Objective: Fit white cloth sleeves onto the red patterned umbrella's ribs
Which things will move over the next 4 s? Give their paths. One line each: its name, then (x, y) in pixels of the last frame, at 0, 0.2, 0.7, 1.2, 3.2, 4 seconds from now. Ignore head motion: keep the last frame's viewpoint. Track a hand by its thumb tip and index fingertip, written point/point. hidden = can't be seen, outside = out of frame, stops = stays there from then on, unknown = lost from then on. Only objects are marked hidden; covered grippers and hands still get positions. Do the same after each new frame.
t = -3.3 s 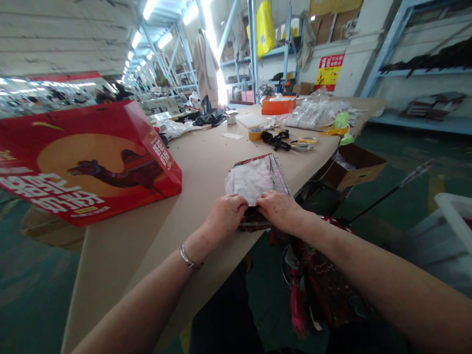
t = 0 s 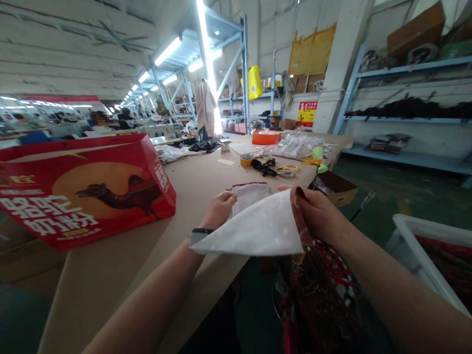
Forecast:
red patterned cloth sleeve with white lining: (262, 228) (296, 285) (283, 309) (279, 300) (302, 266) hidden
left hand: (239, 194)/(238, 200) (278, 263)/(276, 237) (264, 302)/(274, 270) (262, 293)/(259, 286) (286, 261)/(289, 262) (250, 226)/(252, 225)
right hand: (288, 191)/(275, 198) (294, 240)/(278, 235) (286, 280)/(275, 259) (301, 315)/(291, 310) (304, 274)/(297, 275) unknown

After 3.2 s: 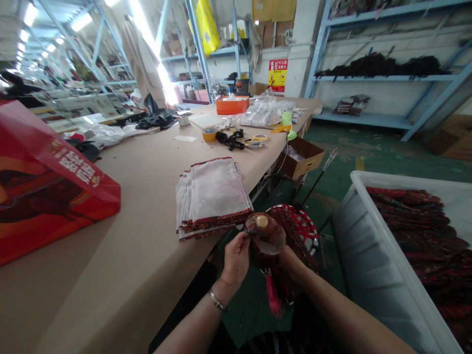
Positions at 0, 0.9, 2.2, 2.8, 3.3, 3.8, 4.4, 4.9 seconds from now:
red patterned cloth sleeve with white lining: (265, 241) hidden (283, 246) stops
red patterned cloth sleeve with white lining: (218, 192) (218, 192) (193, 193) (207, 224) (227, 251) (237, 321) (246, 275) (250, 270)
red patterned cloth sleeve with white lining: hidden hidden hidden hidden (209, 187) (217, 194) stops
left hand: (252, 238)/(255, 238) (202, 214)/(205, 212) (156, 188)/(163, 185) (177, 222)/(177, 223) (217, 253)/(219, 255) (211, 195)/(215, 185) (226, 278)/(234, 276) (240, 270)/(236, 265)

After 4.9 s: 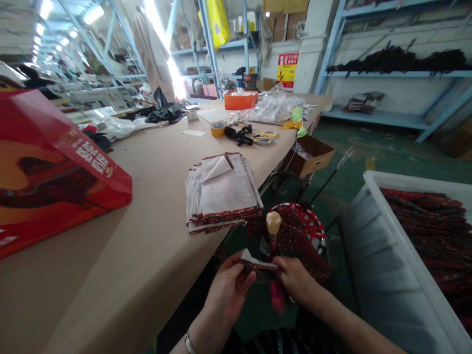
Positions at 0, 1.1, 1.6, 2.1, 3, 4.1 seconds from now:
red patterned cloth sleeve with white lining: (258, 265) (274, 239) (278, 221) (266, 225) hidden (297, 261)
red patterned cloth sleeve with white lining: (227, 187) (227, 187) (227, 187) (227, 187) (227, 187) (209, 178)
left hand: (249, 265)/(246, 259) (260, 236)/(264, 236) (264, 219)/(264, 214) (249, 234)/(253, 232) (215, 216)/(218, 218) (176, 189)/(174, 185)

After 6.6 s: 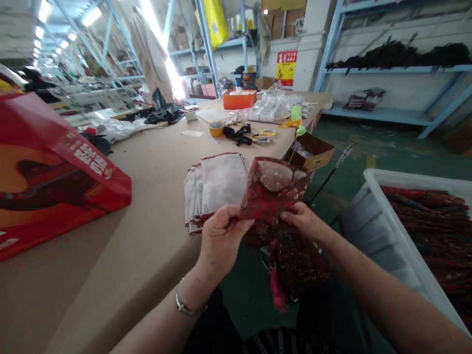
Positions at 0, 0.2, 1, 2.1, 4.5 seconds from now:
red patterned cloth sleeve with white lining: (271, 200) (279, 214) (298, 253) (301, 257) (301, 257)
red patterned cloth sleeve with white lining: (223, 183) (223, 183) (223, 183) (201, 182) (275, 253)
left hand: (252, 219)/(248, 217) (218, 188)/(216, 183) (222, 216)/(220, 218) (198, 205)/(203, 210) (264, 236)/(269, 240)

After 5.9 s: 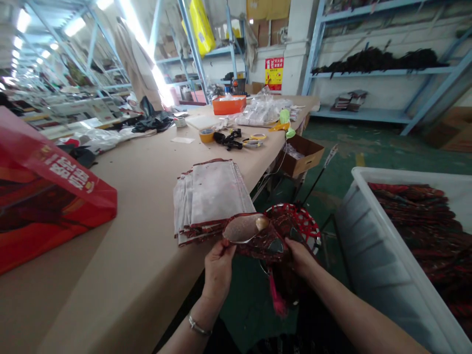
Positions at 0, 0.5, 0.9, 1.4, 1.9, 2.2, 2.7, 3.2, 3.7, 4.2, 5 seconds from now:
red patterned cloth sleeve with white lining: (255, 237) (264, 189) (257, 246) (252, 289) stops
red patterned cloth sleeve with white lining: (215, 193) (215, 193) (215, 193) (215, 193) (210, 189) (205, 189) (205, 192) (169, 192) (175, 218) (238, 269) (266, 226)
left hand: (236, 237)/(236, 232) (227, 203)/(223, 195) (189, 234)/(190, 233) (201, 232)/(205, 230) (194, 213)/(197, 216) (189, 216)/(195, 221) (183, 210)/(189, 213) (130, 203)/(118, 202) (139, 239)/(140, 237) (222, 265)/(218, 267) (254, 220)/(254, 221)
right hand: (284, 234)/(281, 238) (290, 185)/(281, 181) unknown

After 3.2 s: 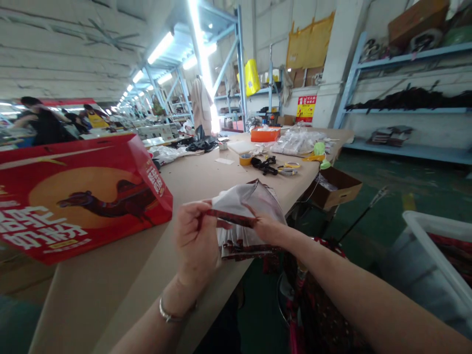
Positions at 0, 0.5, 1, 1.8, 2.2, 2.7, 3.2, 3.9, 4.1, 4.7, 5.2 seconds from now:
red patterned cloth sleeve with white lining: (247, 206) (241, 228) (292, 289) (308, 254) (299, 276) (313, 266) (298, 274) (293, 250) (299, 260) (335, 208) (340, 299)
left hand: (215, 210)/(209, 208) (216, 240)/(213, 239) (279, 282)/(272, 284) (298, 245)/(297, 245) (291, 266)/(292, 273) (298, 274)/(292, 255) (277, 268)/(274, 272) (297, 275)/(292, 253) (290, 277)/(292, 273) (266, 215)/(264, 204) (248, 248)/(258, 230)

